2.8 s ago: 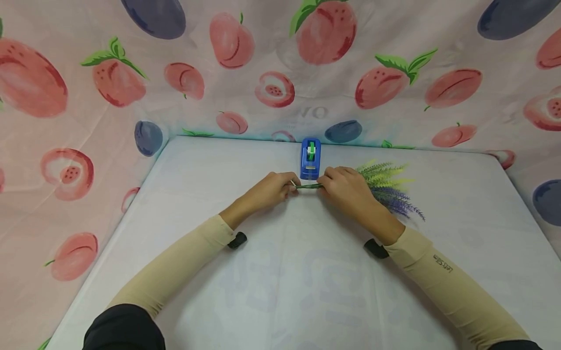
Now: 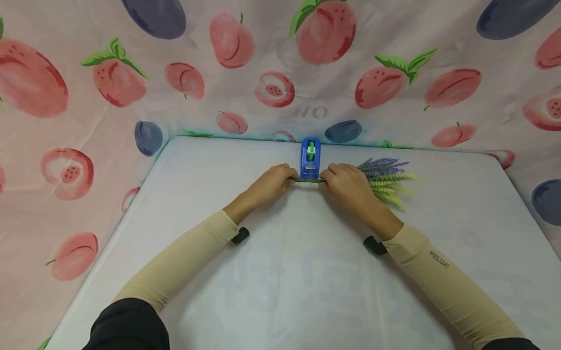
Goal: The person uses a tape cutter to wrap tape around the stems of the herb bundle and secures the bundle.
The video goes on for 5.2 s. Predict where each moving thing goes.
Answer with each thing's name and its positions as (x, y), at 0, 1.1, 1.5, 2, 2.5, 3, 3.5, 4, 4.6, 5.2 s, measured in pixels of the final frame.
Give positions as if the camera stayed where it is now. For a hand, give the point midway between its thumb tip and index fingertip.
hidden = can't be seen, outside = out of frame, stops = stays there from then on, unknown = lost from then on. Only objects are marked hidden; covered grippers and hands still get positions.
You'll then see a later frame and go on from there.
left hand: (298, 182) (298, 178) (299, 178) (298, 178) (300, 177) (304, 169) (305, 168) (306, 170) (306, 171) (301, 176)
right hand: (323, 181) (323, 176) (324, 177) (323, 177) (324, 176) (318, 173) (317, 172) (316, 173) (315, 173) (319, 180)

